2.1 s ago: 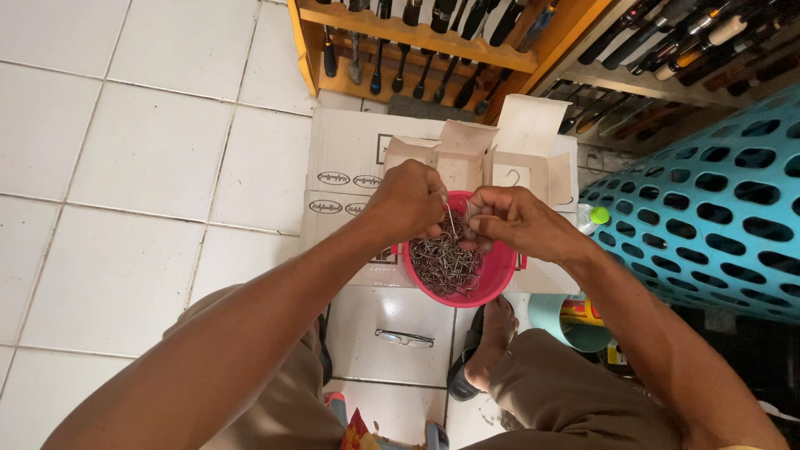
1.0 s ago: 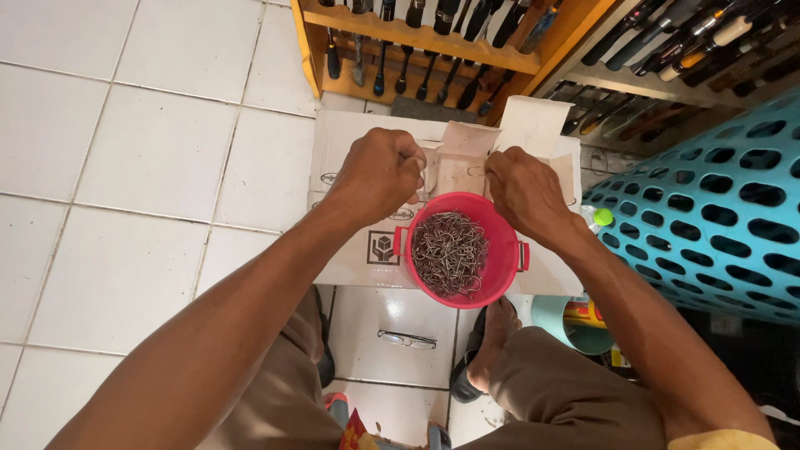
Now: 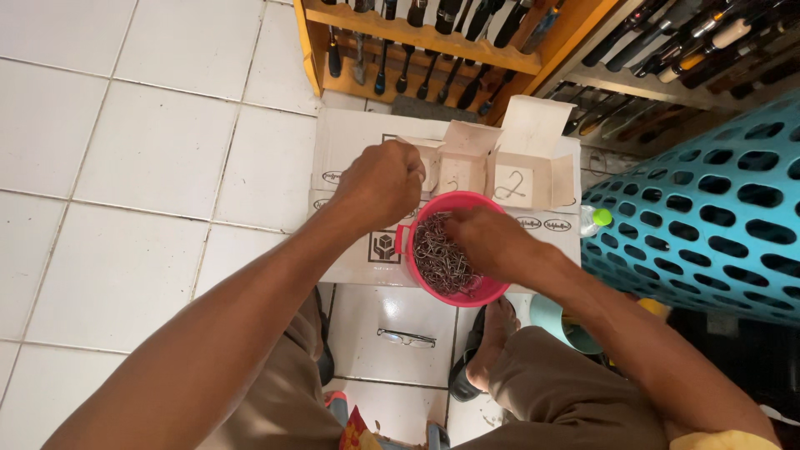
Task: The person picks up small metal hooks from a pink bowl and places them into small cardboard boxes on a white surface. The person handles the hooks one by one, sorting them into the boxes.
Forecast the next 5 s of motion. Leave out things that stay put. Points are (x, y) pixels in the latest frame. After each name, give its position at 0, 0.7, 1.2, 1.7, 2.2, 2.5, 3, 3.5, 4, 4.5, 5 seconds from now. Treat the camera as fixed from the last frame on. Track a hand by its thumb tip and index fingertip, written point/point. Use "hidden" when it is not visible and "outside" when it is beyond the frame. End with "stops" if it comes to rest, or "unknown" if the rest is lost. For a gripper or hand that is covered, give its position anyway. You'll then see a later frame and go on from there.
large silver fish hook: (431, 186) (436, 203) (440, 215) (429, 187) hidden hidden hidden hidden hidden hidden hidden
medium metal fish hook: hidden (465, 226) (461, 217) (487, 166) (477, 163) (475, 169) (450, 170) stops
left hand: (409, 172)/(414, 188) (412, 185)/(418, 205) (436, 201)/(444, 210) (420, 180)/(425, 193) (411, 178)/(420, 197) (412, 179)/(415, 199) (405, 174)/(410, 195) (396, 177)/(406, 196) (395, 177)/(409, 187) (398, 179)/(408, 195) (400, 181)/(412, 194)
right hand: (466, 240)/(452, 236) (473, 226)/(464, 234) (469, 225)/(466, 229) (487, 169)/(477, 162) (481, 162)/(478, 162) (484, 158)/(480, 163) (480, 161)/(473, 159) (453, 240)/(441, 234) (468, 230)/(463, 236) (477, 223)/(468, 235) (478, 219)/(470, 225)

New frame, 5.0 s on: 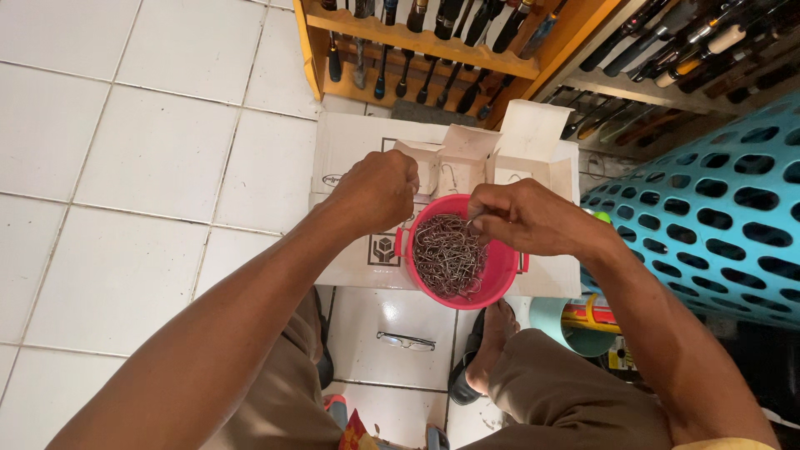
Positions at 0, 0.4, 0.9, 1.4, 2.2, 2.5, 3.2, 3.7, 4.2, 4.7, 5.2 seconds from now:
large silver fish hook: hidden hidden (413, 207) (432, 179) (447, 158) (451, 163) (441, 156) (440, 164) (437, 170) (435, 175) (436, 179)
small metal fish hook: (472, 221) (470, 211) (441, 204) (430, 203) (452, 161) (456, 164) (444, 153) (441, 161) (439, 168) (436, 172) (438, 176)
left hand: (400, 184)/(411, 197) (400, 186)/(413, 192) (405, 187)/(418, 196) (418, 179)/(433, 176) (453, 187)/(449, 190) (453, 185)/(455, 191) (422, 173)/(431, 185) (426, 178)/(432, 188) (428, 183)/(434, 192) (422, 186)/(431, 197) (425, 189)/(435, 199)
right hand: (477, 221)/(469, 227) (475, 209)/(467, 217) (453, 203)/(446, 206) (432, 192)/(433, 180) (462, 160)/(456, 136) (465, 165)/(456, 142) (464, 231)/(450, 227) (438, 249)/(436, 249) (443, 249)/(435, 247) (446, 248)/(439, 242) (459, 234)/(447, 230)

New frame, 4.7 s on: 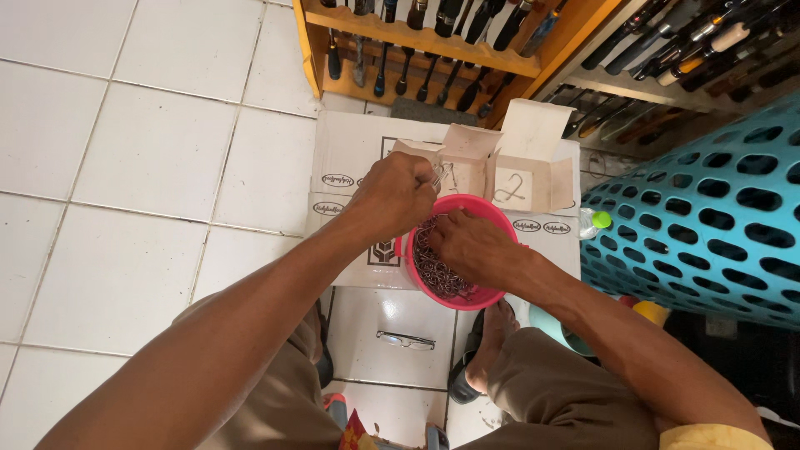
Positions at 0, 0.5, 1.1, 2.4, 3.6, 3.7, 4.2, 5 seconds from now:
large silver fish hook: (436, 175) (437, 180) (446, 183) (456, 197) (461, 198) (463, 197) (456, 176) (412, 98)
long metal fish hook: hidden hidden (462, 189) (473, 190) (472, 190) (472, 189) (476, 169) hidden
small metal fish hook: (438, 172) (440, 176) hidden hidden hidden hidden hidden (411, 101)
left hand: (424, 186)/(433, 197) (426, 189)/(437, 200) (438, 206)/(447, 212) (450, 209)/(456, 221) (457, 211)/(463, 216) (457, 212)/(462, 215) (444, 188)/(456, 186) (403, 115)/(412, 115)
right hand: (447, 248)/(440, 242) (461, 235)/(448, 231) (476, 210)/(457, 212) (485, 187)/(464, 177) (484, 191)/(468, 184) (484, 190)/(472, 181) (478, 186)/(473, 158) (384, 215)/(373, 218)

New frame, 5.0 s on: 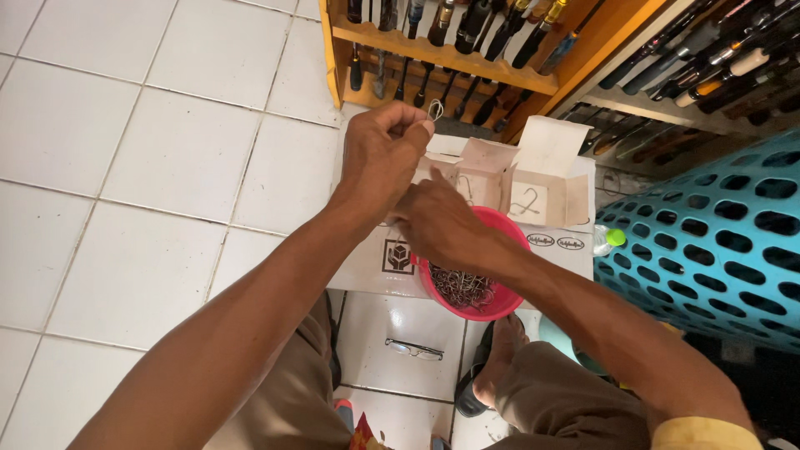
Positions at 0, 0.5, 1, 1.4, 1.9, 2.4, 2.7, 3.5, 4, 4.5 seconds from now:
large silver fish hook: (435, 111) (439, 121) (445, 134) (455, 143) (477, 141) (477, 150) (495, 139) (501, 135) stops
small metal fish hook: (434, 114) (439, 122) (444, 136) (453, 146) (464, 151) (469, 158) (450, 159) (346, 235) (345, 244) (346, 244)
left hand: (426, 127)/(434, 127) (428, 135)/(434, 135) (434, 148)/(439, 148) (444, 154)/(448, 152) (457, 160)/(457, 157) (457, 165)/(464, 165) (438, 168)/(448, 165) (345, 241)/(337, 245) (332, 257)/(333, 267) (350, 246)/(335, 266)
right hand: (402, 223)/(390, 225) (355, 214)/(354, 221) (360, 222)/(363, 232) (453, 241)/(442, 248) (495, 142)/(490, 133) (488, 158)/(481, 142) (508, 147)/(501, 128) (519, 131)/(514, 132) (521, 128)/(516, 125) (517, 125)/(514, 124)

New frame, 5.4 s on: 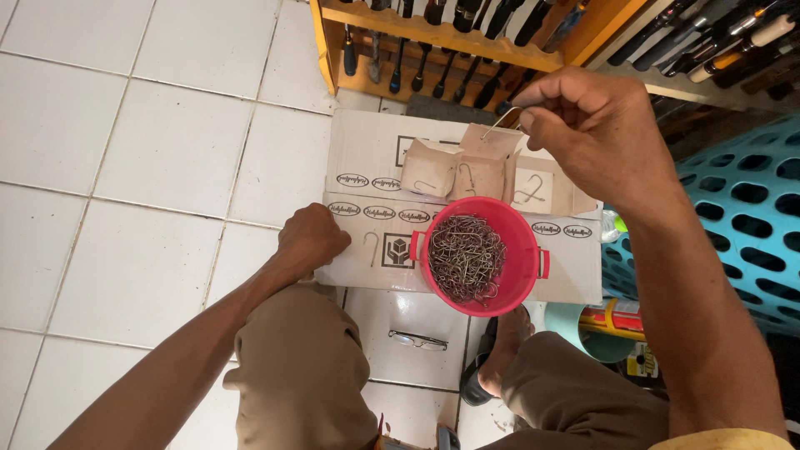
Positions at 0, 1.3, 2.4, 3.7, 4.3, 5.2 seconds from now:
large silver fish hook: (501, 119) (503, 118) (524, 108) (529, 109) (533, 158) (450, 169)
left hand: (326, 244)/(326, 241) (334, 224)/(334, 247) outside outside (549, 188)/(529, 143) (434, 168)/(452, 162)
right hand: (522, 114)/(517, 110) (522, 113)/(517, 109) (544, 102)/(541, 98) (549, 102)/(547, 97) (558, 152)/(554, 149) (477, 260)/(464, 246)

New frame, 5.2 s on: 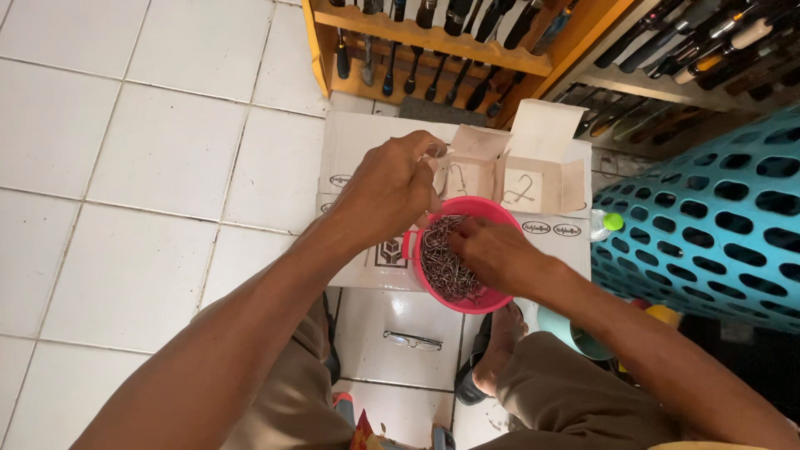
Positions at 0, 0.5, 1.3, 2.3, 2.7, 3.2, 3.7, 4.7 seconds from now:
large silver fish hook: (440, 169) (442, 179) hidden (424, 192) (437, 197) (440, 187) hidden hidden
silver fish hook: hidden hidden (484, 250) (485, 178) (474, 182) (463, 188) stops
left hand: (425, 167)/(442, 162) (440, 181)/(460, 187) (461, 222)/(479, 233) (441, 164)/(449, 186) (441, 181)/(448, 195) (420, 187)/(420, 201) (408, 179)/(401, 187) (411, 201)/(410, 200)
right hand: (469, 259)/(456, 245) (487, 242)/(471, 236) (509, 248)/(496, 232) (495, 178)/(485, 165) (510, 168)/(499, 155) (501, 195)/(487, 180) (466, 267)/(453, 246) (467, 268)/(453, 248)

